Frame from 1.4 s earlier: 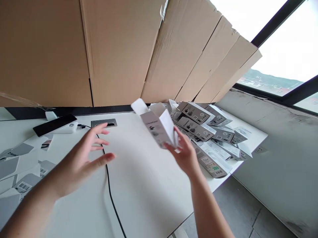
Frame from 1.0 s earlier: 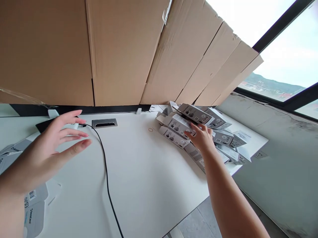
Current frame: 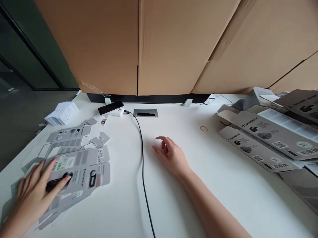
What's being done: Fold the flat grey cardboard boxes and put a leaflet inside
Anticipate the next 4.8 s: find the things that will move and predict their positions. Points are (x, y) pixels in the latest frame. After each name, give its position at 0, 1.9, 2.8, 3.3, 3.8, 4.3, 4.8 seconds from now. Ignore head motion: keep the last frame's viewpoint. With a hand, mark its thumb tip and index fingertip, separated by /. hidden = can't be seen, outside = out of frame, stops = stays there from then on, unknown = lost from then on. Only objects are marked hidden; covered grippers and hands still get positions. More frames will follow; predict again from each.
grey SilverCrest cardboard box: (75, 176) (117, 123) (135, 127) (114, 102) (115, 104) (118, 103) (109, 100)
left hand: (65, 178)/(57, 156) (104, 122)/(136, 117) unknown
right hand: (154, 146)/(155, 142) (125, 134)/(141, 98) (144, 118)/(148, 114) (128, 144)/(123, 118) (126, 136)/(119, 116) (133, 121)/(123, 105) (135, 118)/(133, 121)

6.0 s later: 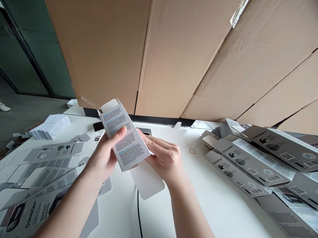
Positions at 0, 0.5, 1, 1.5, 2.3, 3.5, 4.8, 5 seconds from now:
grey SilverCrest cardboard box: (124, 138) (68, 116) (118, 134) (100, 126) (101, 126) (104, 128) (113, 132) (113, 134)
left hand: (124, 124)/(127, 125) (76, 106)/(71, 98) (107, 114)/(117, 116) (94, 111)/(103, 112) (99, 111)/(109, 115) (104, 114)/(110, 117) (106, 115)/(118, 119) (106, 115)/(115, 117)
right hand: (141, 144)/(131, 130) (139, 157)/(139, 140) (122, 176)/(142, 140) (131, 166)/(130, 145) (131, 151)/(138, 137) (148, 149)/(150, 149) (122, 165)/(129, 129) (122, 160)/(128, 129)

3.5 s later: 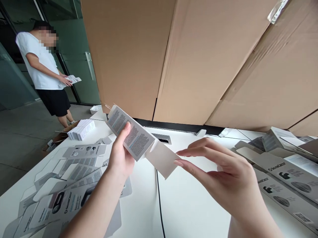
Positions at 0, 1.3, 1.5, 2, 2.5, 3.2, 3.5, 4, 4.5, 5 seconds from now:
grey SilverCrest cardboard box: (130, 134) (138, 137) (138, 139) (139, 140) (139, 141) (136, 137) (136, 136) (139, 138) (137, 135) (153, 136)
left hand: (130, 120)/(134, 123) (132, 122)/(142, 125) (132, 122)/(139, 123) (135, 122)/(138, 127) (137, 122)/(142, 130) (136, 121)/(137, 127) (136, 121)/(138, 127) (139, 123)/(140, 129) (138, 122)/(139, 127) (134, 121)/(118, 113)
right hand: (174, 157)/(176, 157) (148, 170)/(153, 136) (148, 165)/(152, 135) (147, 161)/(161, 143) (142, 172)/(161, 145) (142, 170)/(162, 144) (141, 166)/(161, 146) (142, 163)/(160, 140) (140, 169)/(159, 139) (158, 160)/(175, 128)

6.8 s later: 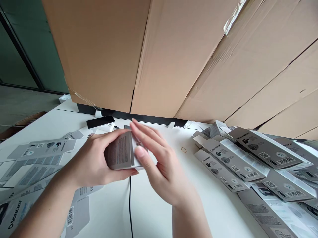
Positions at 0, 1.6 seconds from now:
grey SilverCrest cardboard box: (124, 151) (177, 181)
left hand: (137, 169)/(135, 138) outside/(162, 139)

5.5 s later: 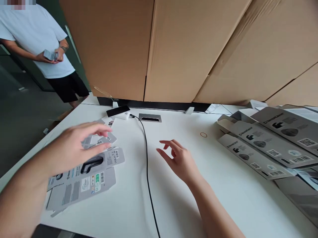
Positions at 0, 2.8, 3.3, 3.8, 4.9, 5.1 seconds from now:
grey SilverCrest cardboard box: hidden (307, 90) (192, 106) (194, 101) stops
grey SilverCrest cardboard box: (83, 180) hidden (109, 100) (128, 106) (154, 122) (150, 119)
right hand: (157, 148)/(158, 144) (243, 110)/(268, 97) (187, 114)/(193, 113) (214, 102)/(228, 98) (148, 144)/(170, 132) (153, 131)/(165, 105)

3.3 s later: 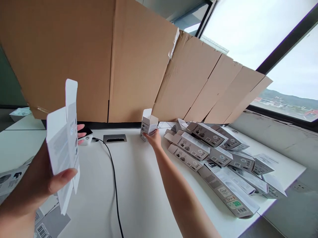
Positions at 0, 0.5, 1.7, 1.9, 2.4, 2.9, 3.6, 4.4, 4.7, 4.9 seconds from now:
grey SilverCrest cardboard box: (65, 145) (92, 148) (120, 158) (116, 157) (117, 151) (108, 118) (68, 134) (101, 141) (104, 145) (113, 142)
left hand: (76, 163)/(75, 126) (101, 169)/(91, 124) unknown
right hand: (146, 131)/(149, 130) (161, 127)/(168, 123) (115, 178)/(135, 159) (119, 165)/(128, 136) (116, 151)/(126, 155) (128, 131)/(124, 130) (97, 161)/(104, 169) (110, 163)/(106, 149) (119, 154)/(110, 149) (124, 147)/(119, 147)

